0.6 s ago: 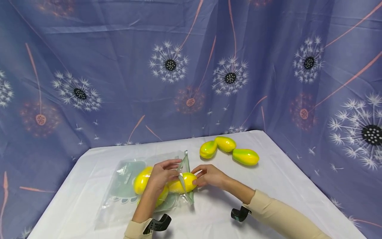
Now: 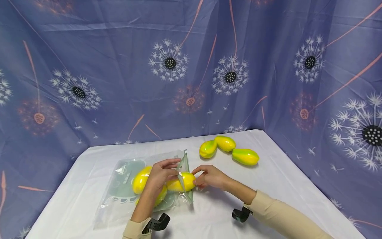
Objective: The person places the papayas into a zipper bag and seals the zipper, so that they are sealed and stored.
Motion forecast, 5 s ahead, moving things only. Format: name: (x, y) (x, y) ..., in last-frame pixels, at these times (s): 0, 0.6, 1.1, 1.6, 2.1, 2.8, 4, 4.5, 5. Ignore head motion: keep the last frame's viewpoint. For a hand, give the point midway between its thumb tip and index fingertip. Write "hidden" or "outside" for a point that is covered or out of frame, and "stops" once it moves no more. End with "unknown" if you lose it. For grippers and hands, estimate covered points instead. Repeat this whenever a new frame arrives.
right hand: (192, 181) (190, 181) (188, 182) (200, 166) (224, 150) (247, 144) (252, 154) (252, 155) (248, 155)

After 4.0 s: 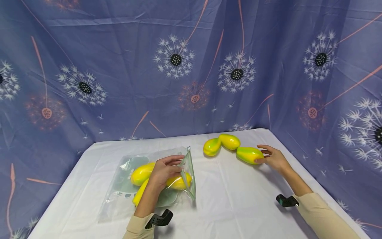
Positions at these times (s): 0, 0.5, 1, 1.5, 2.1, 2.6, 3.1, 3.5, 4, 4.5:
yellow-green papaya: (250, 155) (251, 155) (247, 154) (232, 157) (218, 160) (212, 166) (210, 173) (208, 176) (206, 178) (200, 179)
right hand: (257, 153) (257, 154) (253, 154) (238, 156) (223, 159) (218, 164) (215, 170) (213, 173) (211, 175) (205, 177)

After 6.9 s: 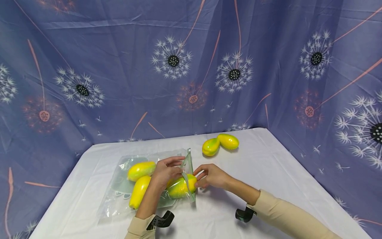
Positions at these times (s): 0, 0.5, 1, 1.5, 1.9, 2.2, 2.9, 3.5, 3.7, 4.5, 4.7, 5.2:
yellow-green papaya: (183, 187) (177, 189) stops
right hand: (194, 182) (193, 187) (194, 183) (208, 158) (221, 142) (228, 136) (234, 136) (234, 138) (233, 139) (235, 140) (235, 139) (231, 137)

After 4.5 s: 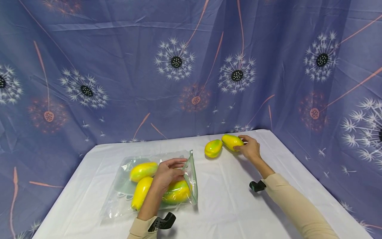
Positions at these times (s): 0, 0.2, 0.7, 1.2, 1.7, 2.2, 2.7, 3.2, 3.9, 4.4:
yellow papaya: (233, 143) (233, 142) (228, 139) (217, 144) (207, 161) (197, 168) (194, 173) (192, 174) (191, 175) (189, 174)
right hand: (238, 142) (238, 141) (233, 139) (223, 144) (213, 159) (202, 167) (198, 171) (197, 172) stops

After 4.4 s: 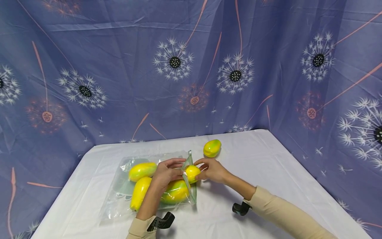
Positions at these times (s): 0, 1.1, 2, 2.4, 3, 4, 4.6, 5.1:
right hand: (195, 173) (194, 173) (188, 175) (191, 172) (206, 153) (212, 148) stops

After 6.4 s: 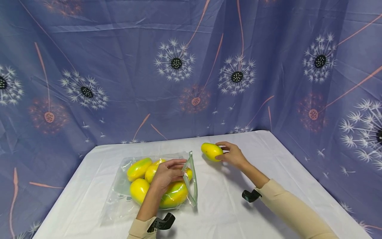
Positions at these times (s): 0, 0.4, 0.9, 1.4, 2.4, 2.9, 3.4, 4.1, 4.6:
yellow papaya: (212, 152) (210, 156) (209, 164) (208, 170) (203, 174) (198, 176) (194, 175) (191, 174) (192, 173)
right hand: (216, 151) (215, 155) (215, 162) (214, 168) (210, 173) (202, 175) (199, 175) (195, 173) (196, 172)

